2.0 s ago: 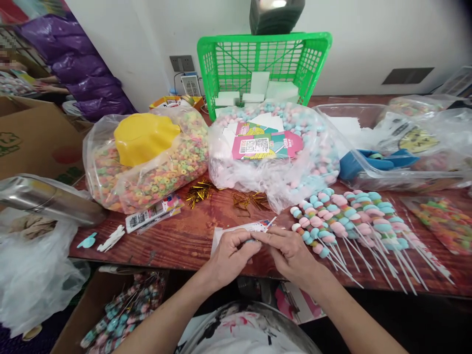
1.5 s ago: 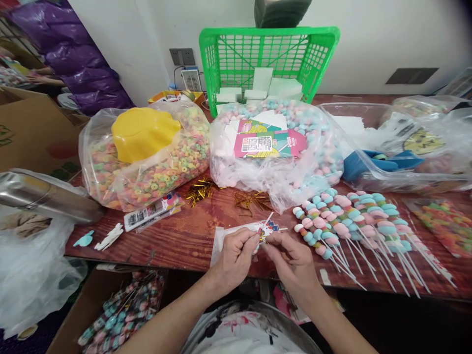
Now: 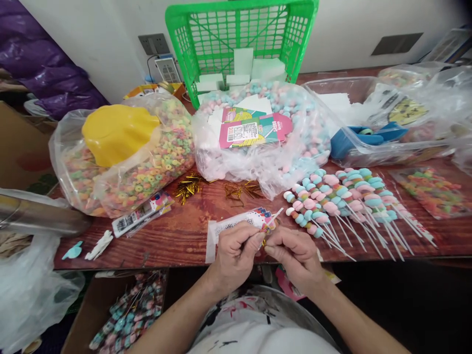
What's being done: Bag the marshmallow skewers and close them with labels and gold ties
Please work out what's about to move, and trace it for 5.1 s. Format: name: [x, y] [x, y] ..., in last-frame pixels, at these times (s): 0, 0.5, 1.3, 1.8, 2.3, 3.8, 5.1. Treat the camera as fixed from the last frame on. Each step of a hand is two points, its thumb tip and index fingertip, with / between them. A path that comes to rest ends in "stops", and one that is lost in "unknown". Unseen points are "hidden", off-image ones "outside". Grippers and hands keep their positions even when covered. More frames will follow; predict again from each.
bagged marshmallow skewer: [260, 241] [263, 234] [270, 206] [241, 284] [135, 326] hidden hidden
pastel marshmallow skewer: [304, 222] [304, 222] [304, 222] [304, 222] [304, 222] [302, 217] [287, 244]
clear printed candy bag: hidden hidden hidden hidden [240, 230] [250, 222] [250, 230]
left hand: [263, 236]/[265, 248] [268, 235]/[275, 239] [222, 194]/[244, 183] [255, 240]/[257, 218] [148, 313]/[152, 301] [243, 232]/[251, 236] [250, 233]/[248, 239]
right hand: [270, 245]/[272, 257] [268, 239]/[266, 243] [280, 245]/[268, 248] [266, 247]/[263, 253] [256, 239]/[253, 241] [338, 232]/[328, 226] [336, 242]/[319, 242]

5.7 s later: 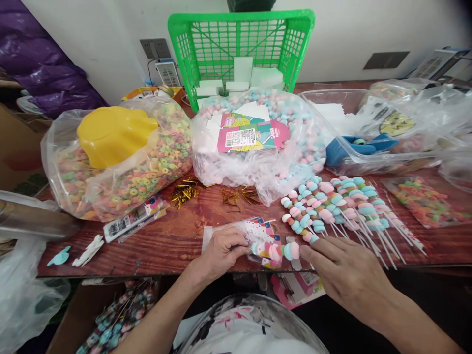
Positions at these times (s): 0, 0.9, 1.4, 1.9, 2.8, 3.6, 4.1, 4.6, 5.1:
pastel marshmallow skewer: [274, 252] [272, 248] [273, 256] [273, 260] [262, 255] [245, 265] [250, 256] [243, 263] [209, 290]
clear printed candy bag: [247, 248] [263, 252] [268, 262] [270, 265] [266, 257] [248, 266] [250, 257] [241, 266] [202, 299]
left hand: [252, 249]/[252, 252] [266, 263]/[259, 250] [287, 292]/[275, 267] [290, 300]/[274, 275] [280, 284]/[278, 249] [261, 240]/[259, 252] [257, 234]/[260, 245] [256, 236]/[255, 256] [240, 248]/[232, 263]
right hand: [320, 255]/[302, 252] [306, 247]/[295, 249] [305, 255]/[300, 256] [312, 264]/[304, 266] [281, 253]/[274, 255] [279, 242]/[261, 246] [259, 234]/[260, 243] [261, 240]/[265, 245] [260, 241]/[250, 234]

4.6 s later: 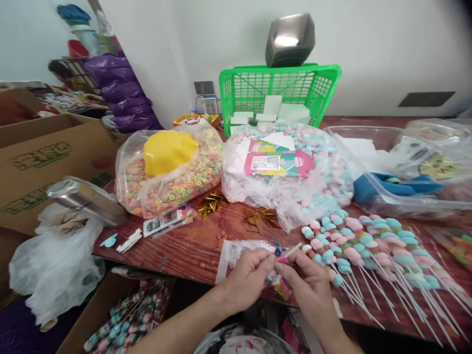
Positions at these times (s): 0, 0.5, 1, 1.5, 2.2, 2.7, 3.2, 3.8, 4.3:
pastel marshmallow skewer: [264, 277] [234, 294] hidden hidden [233, 262] [253, 263] [260, 266] [267, 267] [275, 269]
clear printed candy bag: [264, 277] [234, 294] hidden hidden [233, 262] [253, 263] [260, 266] [267, 267] [275, 269]
gold twist tie: hidden hidden hidden hidden [269, 224] [273, 240] [278, 249] [280, 241] [278, 242]
left hand: [278, 255]/[275, 276] [262, 264]/[252, 278] [262, 278]/[262, 285] [248, 261]/[240, 275] [244, 236]/[248, 244] [268, 236]/[269, 243] [271, 237]/[271, 243] [280, 246]/[275, 262] [285, 252]/[290, 263]
right hand: [282, 261]/[285, 267] [281, 262]/[271, 253] [272, 270]/[277, 291] [257, 245]/[262, 258] [277, 230]/[276, 238] [290, 246]/[282, 252] [286, 255]/[282, 261] [292, 254]/[277, 244] [290, 261]/[281, 243]

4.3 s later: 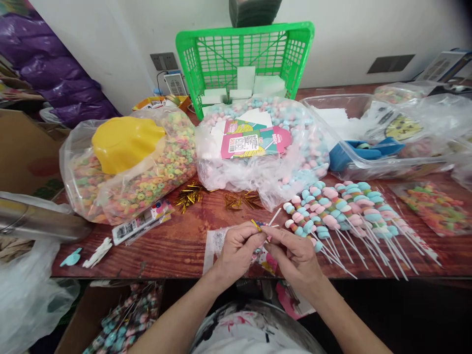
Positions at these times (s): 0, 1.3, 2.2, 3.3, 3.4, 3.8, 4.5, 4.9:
pastel marshmallow skewer: [257, 254] [254, 312] [250, 311] [276, 201] [279, 190] [268, 245] hidden hidden
clear printed candy bag: [257, 254] [254, 312] [250, 311] [277, 204] [279, 194] [268, 245] hidden hidden
gold twist tie: [257, 226] [285, 285] [283, 324] [283, 236] [283, 228] hidden hidden hidden
clear printed candy bag: hidden hidden hidden hidden hidden hidden [245, 219] [251, 204]
left hand: [265, 235]/[271, 244] [289, 320]/[286, 316] [283, 327]/[278, 324] [287, 268]/[288, 242] [277, 237]/[287, 262] [273, 250]/[276, 227] [232, 270]/[237, 266] [253, 218]/[251, 215]
right hand: [271, 243]/[260, 227] [309, 316]/[289, 318] [293, 315]/[283, 319] [287, 226]/[281, 233] [292, 223]/[284, 234] [266, 247]/[267, 260] [315, 239]/[324, 245] [332, 241]/[335, 251]

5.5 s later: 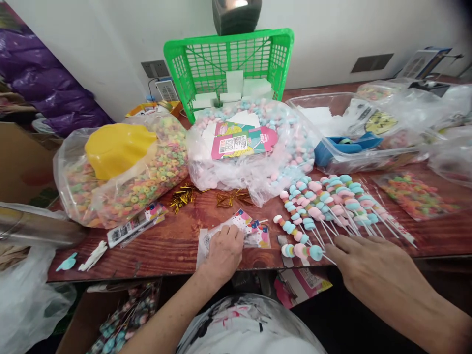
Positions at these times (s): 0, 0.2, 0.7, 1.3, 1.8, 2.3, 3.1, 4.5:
pastel marshmallow skewer: [302, 252] [300, 251] [291, 249] [295, 225] [274, 236] [276, 227] [266, 236] [261, 249]
clear printed candy bag: [235, 226] [236, 227] [237, 226] [236, 226] [236, 227] [235, 228] [240, 235] [253, 249]
left hand: [237, 241]/[241, 241] [238, 237]/[240, 242] [235, 237]/[237, 244] [234, 233]/[232, 240] [236, 234]/[232, 241] [238, 235]/[232, 240] [237, 237]/[234, 242] [269, 259]/[260, 253]
right hand: [351, 255]/[339, 263] [326, 253]/[321, 262] [318, 254]/[311, 261] [339, 239]/[329, 240] [309, 248]/[301, 246] [313, 246]/[305, 240] [309, 246]/[294, 241] [297, 254]/[284, 250]

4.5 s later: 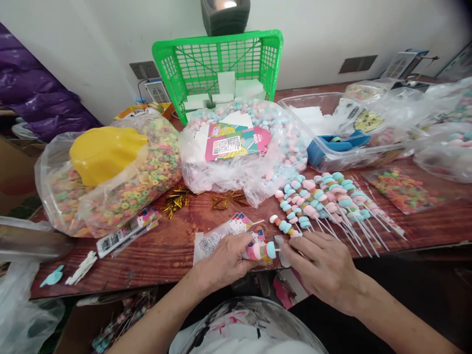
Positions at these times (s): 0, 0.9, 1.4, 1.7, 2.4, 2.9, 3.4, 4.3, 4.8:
pastel marshmallow skewer: [257, 252] [253, 253] [245, 251] [251, 259] [238, 279] [242, 262] [220, 280] [193, 269] [223, 254]
clear printed candy bag: [249, 252] [253, 253] [245, 251] [251, 259] [238, 279] [242, 262] [220, 280] [193, 269] [223, 254]
gold twist tie: hidden hidden hidden hidden hidden hidden hidden [233, 195] [235, 218]
left hand: [266, 261]/[257, 255] [275, 267]/[271, 242] [253, 233]/[254, 240] [258, 238]/[266, 242] [261, 249]/[260, 265] [253, 260]/[243, 277] [237, 268]/[236, 280] [201, 239]/[206, 248] [226, 224]/[231, 225]
right hand: [293, 254]/[280, 250] [285, 241]/[271, 248] [269, 239]/[267, 224] [263, 242]/[259, 248] [273, 250]/[257, 243] [260, 249]/[256, 262] [245, 257]/[243, 268] [238, 191]/[238, 195] [243, 214]/[234, 216]

